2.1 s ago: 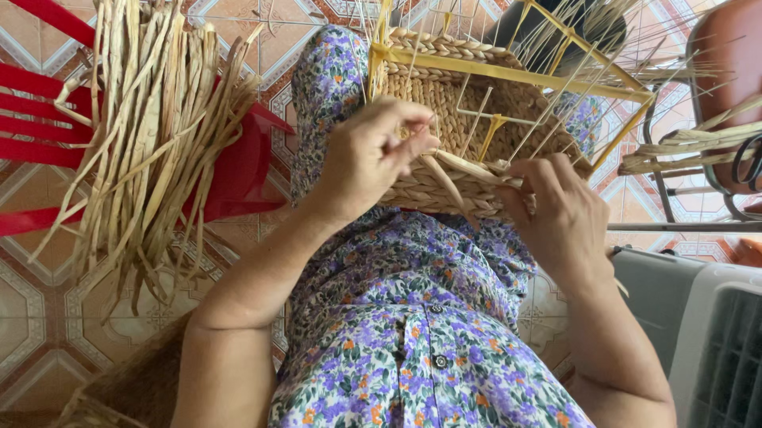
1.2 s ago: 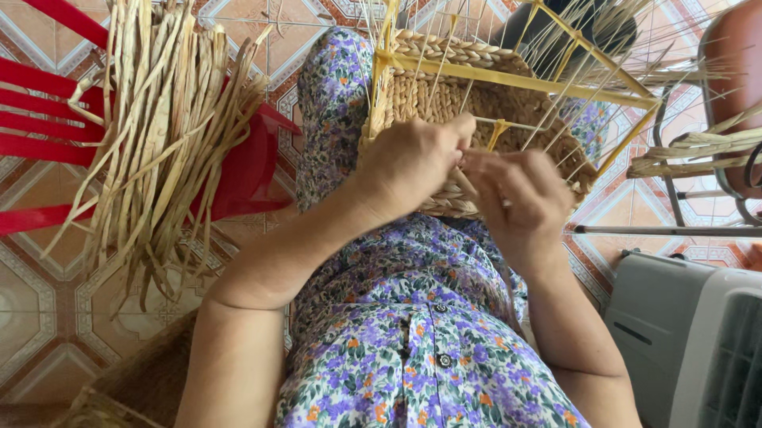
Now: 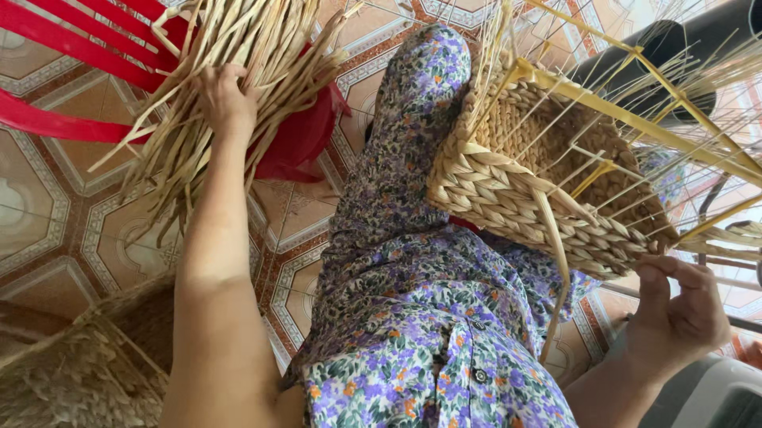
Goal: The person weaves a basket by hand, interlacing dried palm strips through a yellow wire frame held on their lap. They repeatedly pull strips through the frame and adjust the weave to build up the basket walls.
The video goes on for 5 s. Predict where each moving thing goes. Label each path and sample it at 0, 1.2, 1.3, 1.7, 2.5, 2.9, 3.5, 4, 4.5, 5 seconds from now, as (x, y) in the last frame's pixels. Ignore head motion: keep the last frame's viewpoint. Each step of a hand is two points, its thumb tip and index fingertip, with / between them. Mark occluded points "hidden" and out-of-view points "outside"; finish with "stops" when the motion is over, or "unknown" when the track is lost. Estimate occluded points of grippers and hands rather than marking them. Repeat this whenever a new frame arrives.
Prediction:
woven basket with yellow wire frame: (554, 166) (567, 173) (567, 171) (588, 183) (588, 183) (588, 183) (588, 183) (594, 191) stops
dried palm strip: (562, 264) (562, 264) (562, 264) (562, 264) (562, 264) (562, 264) (562, 264) (599, 318) (585, 326) (582, 258)
dried palm strip: hidden hidden (248, 28) (325, 49) (568, 224) (680, 297) (756, 355) (627, 260) (651, 307) (608, 261)
left hand: (254, 84)/(243, 76) (234, 56)/(216, 43) (233, 36)/(223, 33) (303, 86)/(321, 89) (407, 220)/(420, 214) (244, 72)/(250, 75) (483, 215)/(486, 211) (569, 231)/(570, 224) (564, 228)/(563, 219) (576, 209)/(583, 195)
right hand: (648, 264)/(659, 266) (633, 269)/(641, 264) (640, 268)/(648, 264) (584, 268)/(578, 262) (665, 235)/(639, 224) (756, 303)/(744, 301) (659, 315)/(675, 311) (594, 237)/(608, 234) (569, 225)/(592, 221) (591, 280)/(602, 281)

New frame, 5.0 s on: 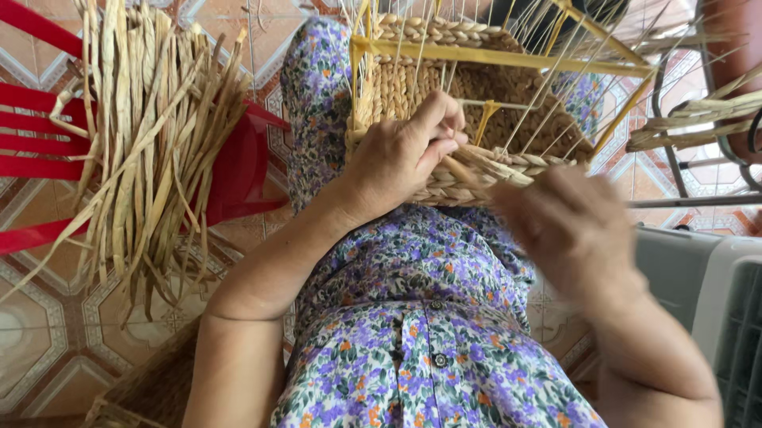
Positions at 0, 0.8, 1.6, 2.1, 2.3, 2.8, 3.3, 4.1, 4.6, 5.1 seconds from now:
dried palm strip: (506, 174) (411, 139) (547, 131) (636, 189) (639, 184) (640, 233) (564, 275) (669, 219) (647, 243) (647, 254)
left hand: (463, 135)/(458, 119) (475, 145)/(474, 128) (482, 136)/(476, 131) (470, 145)/(495, 137) (466, 158)/(494, 147) (486, 149)/(493, 149) (484, 157)/(497, 153) (506, 145)/(505, 144) (509, 150)/(507, 140) (495, 149)/(501, 143)
right hand: (497, 199)/(506, 195) (519, 142)/(511, 118) (572, 160)/(559, 155) (546, 215)/(554, 199) (537, 199)/(547, 184) (511, 147)/(515, 126) (523, 139)/(522, 130) (549, 196)/(578, 162) (523, 224)/(499, 215) (550, 135)/(547, 134)

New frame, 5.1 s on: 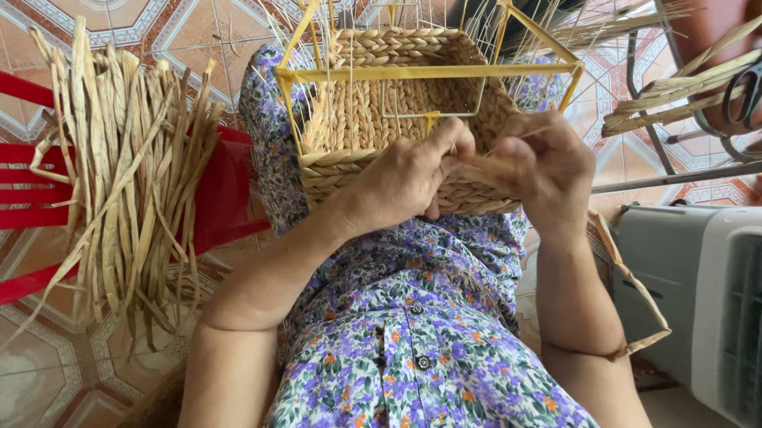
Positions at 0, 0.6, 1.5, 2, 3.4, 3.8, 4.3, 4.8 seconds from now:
dried palm strip: (613, 250) (652, 213) (562, 197) (615, 167) (519, 224) (511, 216) (507, 210) (514, 222)
left hand: (455, 159)/(459, 153) (487, 156)/(487, 153) (492, 160)/(491, 149) (489, 167)/(480, 154) (509, 160)/(513, 123) (494, 163)/(491, 152) (502, 155)/(503, 143) (503, 157)/(504, 144)
right hand: (505, 140)/(503, 139) (538, 170)/(550, 156) (522, 190)/(525, 179) (516, 145)/(518, 131) (548, 171)/(547, 157) (531, 147)/(541, 147) (536, 156)/(541, 147) (536, 145)/(546, 135)

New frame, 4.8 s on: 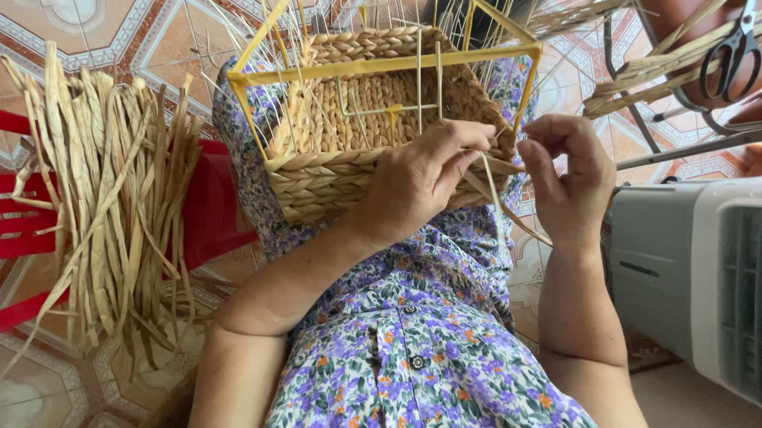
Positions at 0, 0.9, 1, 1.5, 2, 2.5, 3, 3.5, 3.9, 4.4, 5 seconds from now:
woven basket with yellow wire frame: (388, 119) (390, 119) (390, 118) (392, 118) (401, 114) (400, 122) (400, 122) (400, 122) (395, 128) (374, 124) (371, 124)
dried palm strip: (506, 212) (542, 144) (608, 89) (616, 115) (564, 135) (582, 131) (582, 131) (582, 131) (582, 131) (604, 128) (577, 129)
dried palm strip: hidden hidden hidden hidden hidden hidden (104, 161) (413, 210) (602, 190) (539, 166) (557, 157)
left hand: (482, 154)/(481, 141) (495, 152)/(484, 144) (494, 144)/(482, 136) (490, 131)/(488, 127) (503, 138)/(519, 111) (72, 193)/(66, 188) (85, 179)/(85, 185) (324, 262)/(331, 252) (438, 219)/(443, 200) (484, 162)/(480, 147) (481, 154)/(473, 148)
right hand: (517, 137)/(526, 127) (533, 166)/(539, 159) (524, 157)/(524, 144) (522, 148)/(539, 124) (563, 148)/(570, 134) (636, 157)/(624, 169) (566, 166)/(559, 163) (469, 208)/(450, 163) (722, 218)/(703, 208) (529, 172)/(538, 161) (481, 152)/(493, 138)

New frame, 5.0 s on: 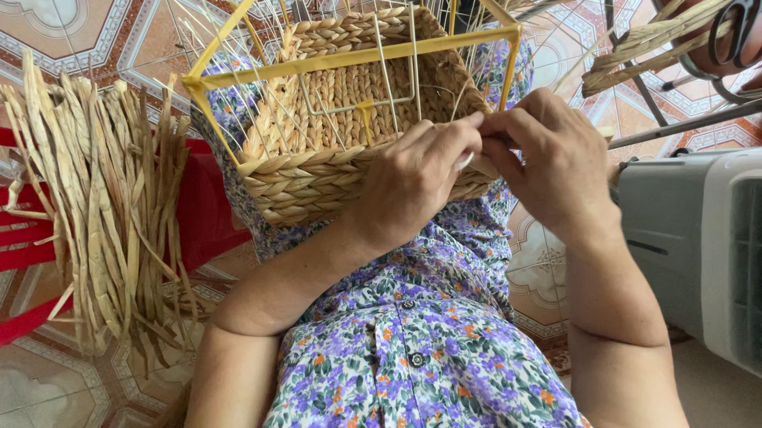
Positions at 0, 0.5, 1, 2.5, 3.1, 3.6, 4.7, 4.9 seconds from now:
dried palm strip: (584, 111) (562, 112) (518, 40) (543, 136) (546, 94) (549, 34) (518, 53) (504, 32)
dried palm strip: (560, 145) (563, 138) hidden (507, 270) (315, 187) (345, 164) (351, 149) (359, 162)
left hand: (478, 145)/(469, 140) (481, 132)/(470, 124) (499, 160)/(478, 157) (502, 147)/(498, 131) (477, 127)/(493, 120) (480, 109)/(482, 83) (490, 95)/(481, 78) (497, 100)/(479, 81)
right hand: (479, 143)/(491, 127) (514, 193)/(519, 182) (487, 123)/(487, 107) (512, 181)/(537, 139) (502, 121)/(515, 104) (510, 125)/(516, 105) (482, 140)/(517, 102) (485, 141)/(514, 107)

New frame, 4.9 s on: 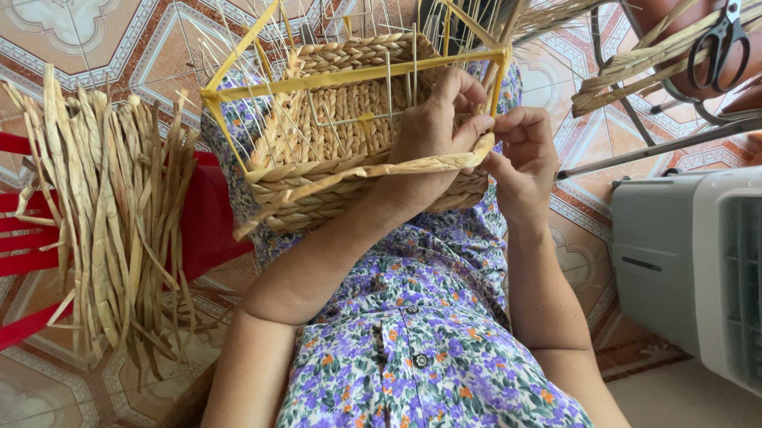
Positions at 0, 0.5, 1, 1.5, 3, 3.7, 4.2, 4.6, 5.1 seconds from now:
dried palm strip: (500, 53) (503, 65) (454, 116) (274, 300) (293, 332) (324, 246) (238, 241) (252, 214) (231, 237)
dried palm strip: (363, 171) (368, 183) (371, 197) (401, 184) (335, 166) hidden hidden hidden hidden
left hand: (493, 115)/(477, 96) (488, 126)/(474, 106) (439, 163)/(450, 147) (329, 257)/(340, 273) (439, 170)/(433, 152) (457, 142)/(451, 143) (445, 194)/(446, 179) (422, 191)/(416, 146) (400, 173)/(383, 150)
right hand: (482, 153)/(510, 122) (491, 150)/(514, 127) (488, 149)/(508, 132) (517, 156)/(515, 125) (497, 137)/(503, 132) (483, 136)/(490, 135) (457, 143)/(451, 127) (463, 135)/(471, 133) (436, 153)/(439, 138)

